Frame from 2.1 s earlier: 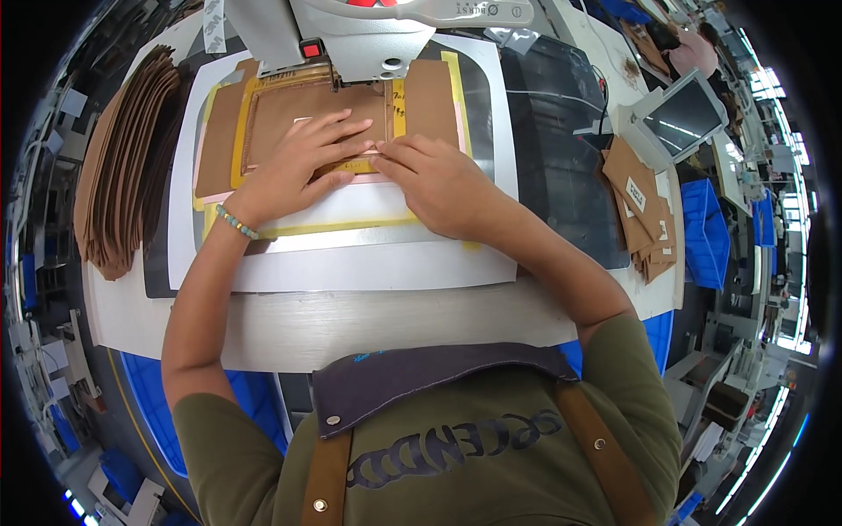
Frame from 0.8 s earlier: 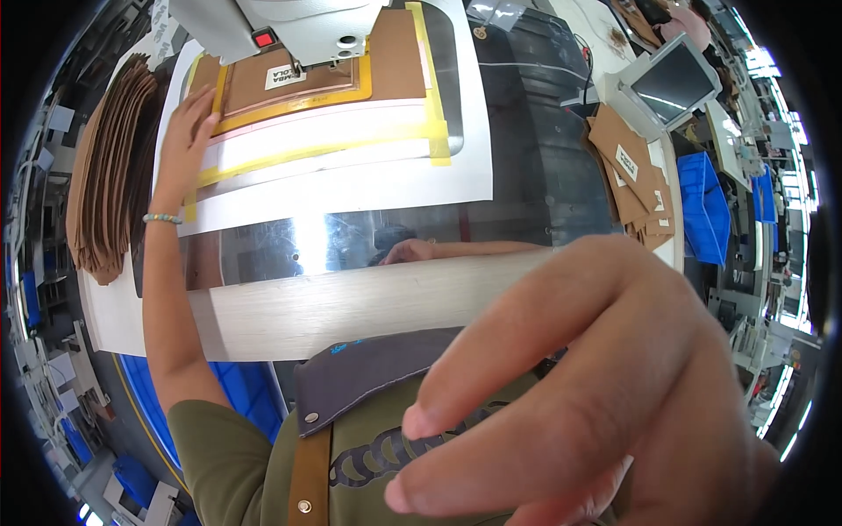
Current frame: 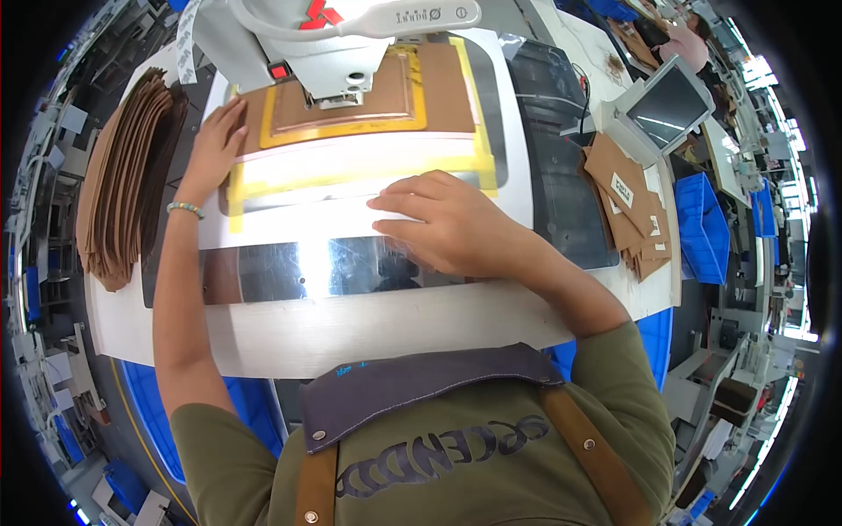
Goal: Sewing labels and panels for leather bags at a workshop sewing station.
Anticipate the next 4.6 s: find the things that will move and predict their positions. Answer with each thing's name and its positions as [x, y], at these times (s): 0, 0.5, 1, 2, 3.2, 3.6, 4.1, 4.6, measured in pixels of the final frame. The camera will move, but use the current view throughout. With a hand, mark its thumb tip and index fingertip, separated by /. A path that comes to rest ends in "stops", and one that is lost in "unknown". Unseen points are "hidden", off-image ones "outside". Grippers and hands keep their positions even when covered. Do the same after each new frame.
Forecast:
brown leather panel with labeled pocket: [349, 108] [416, 93] [412, 92] [162, 357] hidden hidden hidden hidden
left hand: [239, 131]/[237, 105] [316, 109]/[307, 94] [296, 105]/[294, 98] [171, 439]/[154, 428] [151, 251]/[152, 233] [348, 183]/[342, 158] [346, 170]/[336, 175] [340, 165]/[333, 146]
right hand: [407, 239]/[375, 224] [422, 196]/[406, 173] [423, 196]/[407, 172] [427, 186]/[407, 163] [451, 186]/[436, 161] [445, 197]/[431, 173] [375, 172]/[368, 148] [389, 131]/[382, 121]

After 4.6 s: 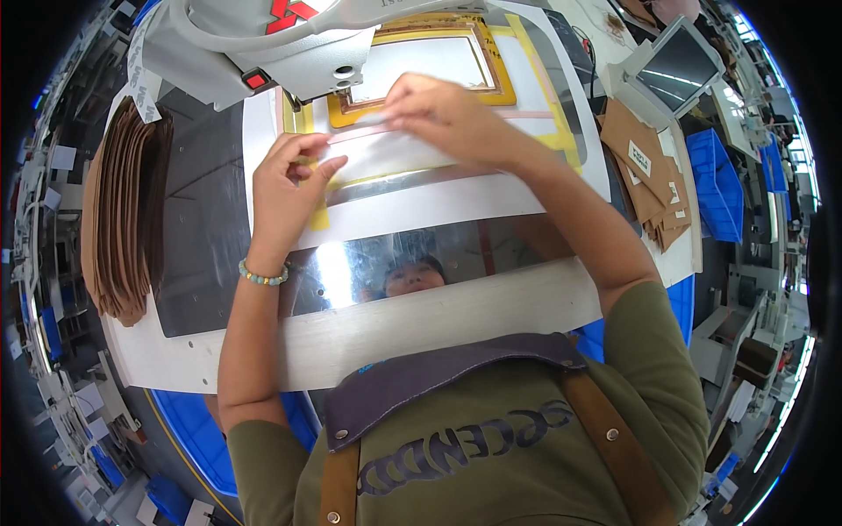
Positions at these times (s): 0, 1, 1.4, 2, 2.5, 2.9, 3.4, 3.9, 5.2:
plain brown leather panel: hidden hidden hidden hidden hidden hidden [89, 221] [94, 210] [220, 217]
small white wipe: [372, 120] [363, 93] [471, 77] [474, 74] [465, 67] [458, 62] hidden hidden hidden
left hand: [343, 166]/[333, 146] [347, 161]/[333, 120] [342, 161]/[333, 121] [340, 160]/[331, 123] [340, 157]/[329, 125] [346, 155]/[332, 122] [327, 153]/[314, 121] [93, 207]/[96, 199] [213, 332]/[206, 324]
right hand: [391, 125]/[382, 114] [372, 102]/[371, 96] [466, 69]/[464, 68] [483, 87]/[477, 89] [487, 84]/[491, 91] [467, 57]/[465, 66] [426, 87]/[388, 70] [497, 69]/[477, 64] [335, 205]/[323, 201]

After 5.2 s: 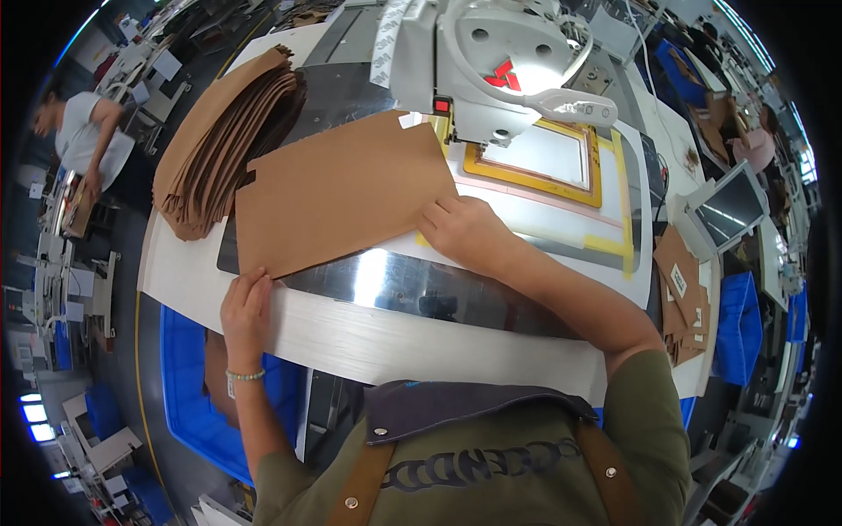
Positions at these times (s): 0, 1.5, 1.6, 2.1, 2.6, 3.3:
plain brown leather panel: [345, 191] [562, 163] [563, 162] [560, 161] [553, 155] [538, 152]
left hand: [268, 285]/[268, 275] [415, 188]/[433, 159] [414, 188]/[431, 159] [415, 187]/[432, 162] [412, 188]/[423, 159] [423, 193]/[432, 158]
right hand: [436, 230]/[429, 222] [605, 239]/[618, 215] stops

